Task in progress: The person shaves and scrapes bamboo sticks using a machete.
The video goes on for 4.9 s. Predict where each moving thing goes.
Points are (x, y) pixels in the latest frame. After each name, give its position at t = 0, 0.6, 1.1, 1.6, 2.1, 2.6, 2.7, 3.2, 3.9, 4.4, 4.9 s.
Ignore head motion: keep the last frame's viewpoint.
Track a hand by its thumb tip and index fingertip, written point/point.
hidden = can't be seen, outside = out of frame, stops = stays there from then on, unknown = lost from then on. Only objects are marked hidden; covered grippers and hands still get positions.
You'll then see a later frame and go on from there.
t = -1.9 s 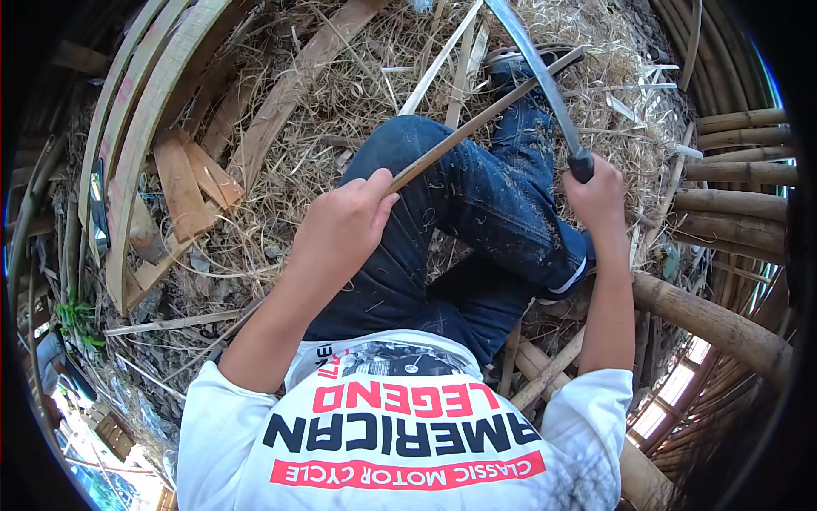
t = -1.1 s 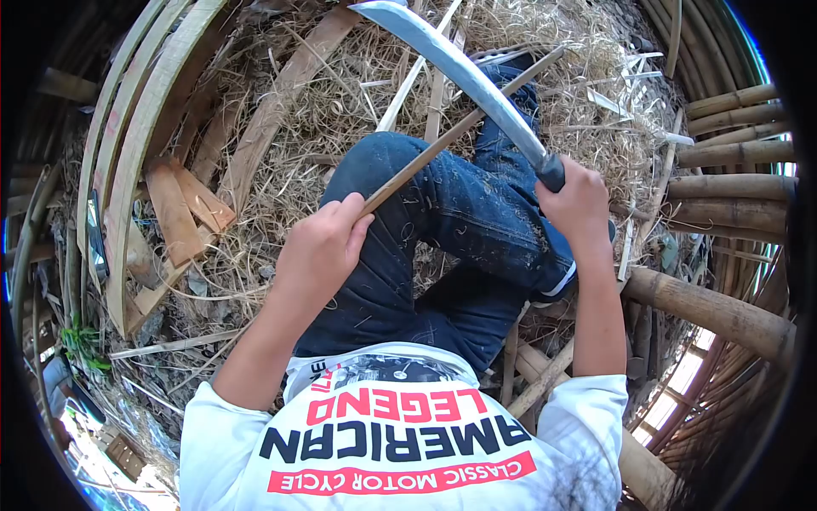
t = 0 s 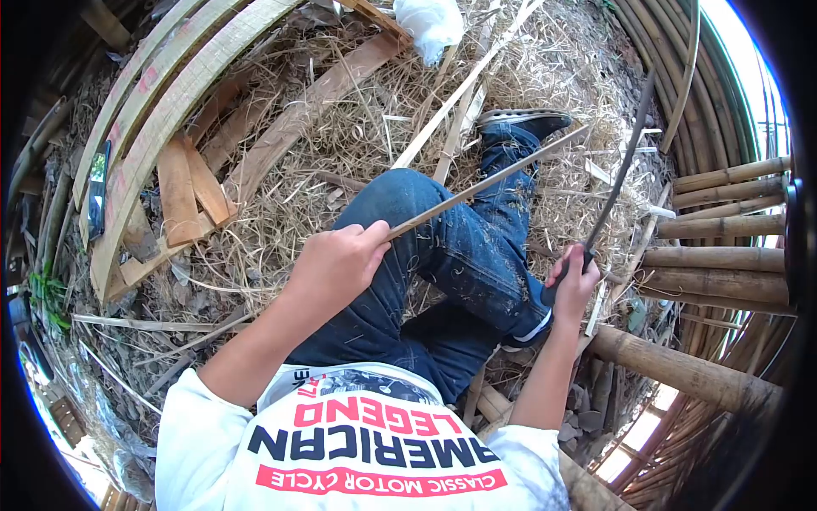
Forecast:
machete with black handle: (623, 172) (367, 164) (506, 139) (410, 156) (465, 140) (528, 122) (495, 127) (527, 139) (377, 185) (447, 165) (538, 160)
long flat bamboo strip: (398, 230) (380, 226) (376, 223) (381, 225) (384, 222) (384, 224) (384, 223) (387, 226) (393, 236) (392, 234) (399, 235)
left hand: (384, 250)/(373, 244) (376, 239)/(362, 233) (377, 236)/(358, 230) (382, 238)/(361, 230) (383, 240)/(363, 232) (380, 240)/(361, 232) (380, 239)/(362, 231) (384, 243)/(367, 236) (385, 251)/(375, 243) stops
right hand: (578, 241)/(563, 256) (419, 252)/(452, 257) (513, 225)/(524, 240) (458, 244)/(486, 249) (493, 225)/(508, 240) (539, 193)/(548, 222) (522, 205)/(538, 228) (529, 219)/(536, 246) (432, 270)/(468, 277) (479, 259)/(507, 268) (547, 236)/(554, 259)

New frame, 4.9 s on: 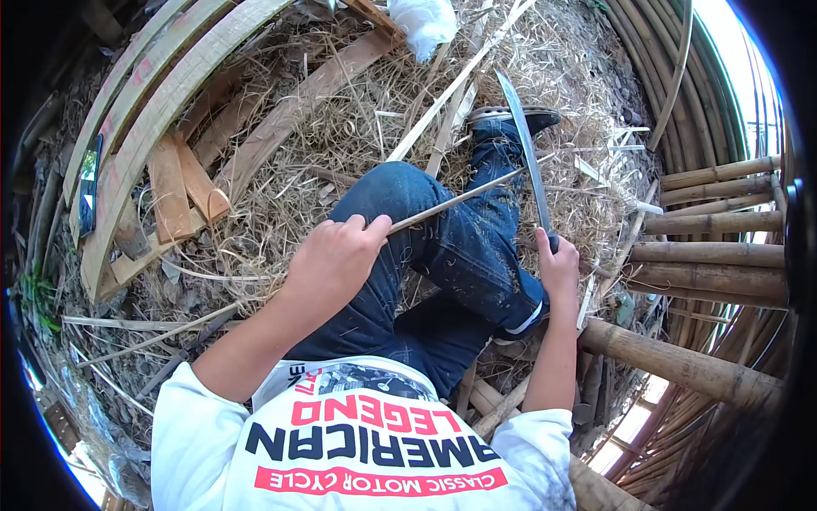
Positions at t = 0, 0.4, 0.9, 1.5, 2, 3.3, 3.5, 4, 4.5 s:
machete with black handle: (530, 156) (409, 173) (479, 153) (411, 168) (530, 161) (419, 175) (384, 185) (505, 171) (437, 164)
right hand: (539, 229)/(545, 252) (454, 256)/(479, 268) (497, 230)/(506, 250) (453, 252)/(471, 264) (531, 223)/(530, 247) (449, 259)/(466, 272) (426, 269)/(449, 279) (506, 245)/(507, 270) (443, 265)/(441, 288)

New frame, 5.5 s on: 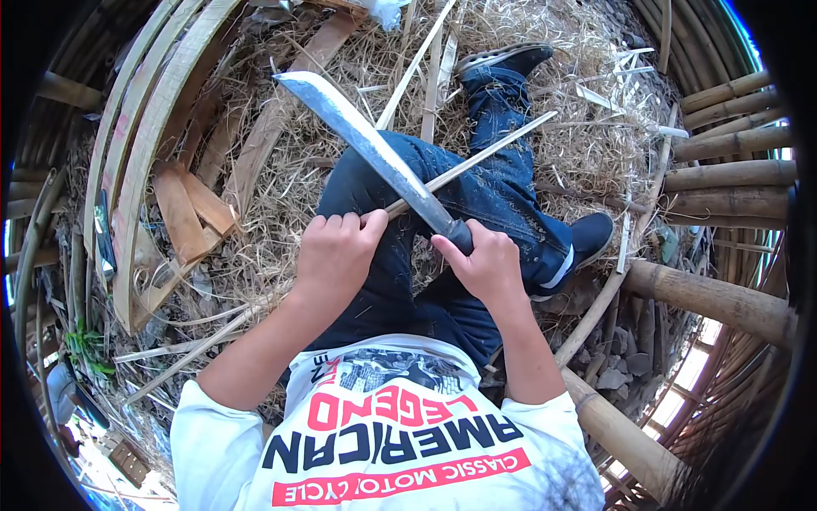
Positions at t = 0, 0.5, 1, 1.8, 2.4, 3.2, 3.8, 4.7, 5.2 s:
machete with black handle: (383, 157) (399, 154) (414, 153) (515, 140) (401, 157) (532, 135) (528, 127) (536, 147) (582, 144)
long flat bamboo strip: (391, 212) (391, 211) (392, 211) (389, 211) (393, 210) (395, 208) (396, 210) (390, 216) (342, 211)
left hand: (362, 231)/(367, 226) (360, 231)/(365, 224) (359, 231)/(365, 222) (356, 230)/(365, 220) (369, 228)/(369, 225) (369, 227)/(369, 221) (373, 229)/(372, 225) (373, 231)/(367, 228) (330, 227)/(323, 219)
right hand: (433, 240)/(467, 245) (448, 240)/(481, 243) (461, 239)/(490, 244) (531, 221)/(539, 236) (447, 243)/(475, 250) (546, 203)/(553, 224) (539, 191)/(544, 208) (552, 197)/(559, 222) (570, 221)/(558, 247)

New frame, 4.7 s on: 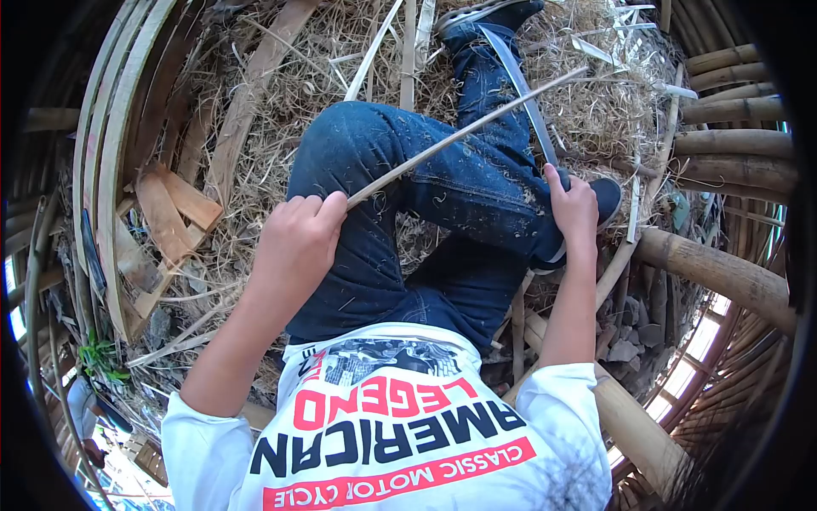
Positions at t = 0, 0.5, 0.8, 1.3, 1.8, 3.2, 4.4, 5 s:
machete with black handle: (530, 105) (582, 99) (611, 103) (447, 85) (513, 65) (531, 94) (468, 105) (529, 102)
long flat bamboo strip: (356, 198) (299, 199) (308, 198) (318, 199) (315, 195) (333, 201) stops
left hand: (338, 217)/(330, 215) (287, 219)/(279, 211) (300, 217)/(290, 210) (296, 217)/(296, 213) (290, 214)/(291, 209) (299, 214)/(302, 205) stops
right hand: (550, 162)/(561, 190) (572, 189)/(559, 219) (563, 218)/(546, 228) (493, 201)/(519, 202) (518, 187)/(534, 196) (544, 194)/(546, 214) (499, 203)/(524, 211) (547, 192)/(556, 205)

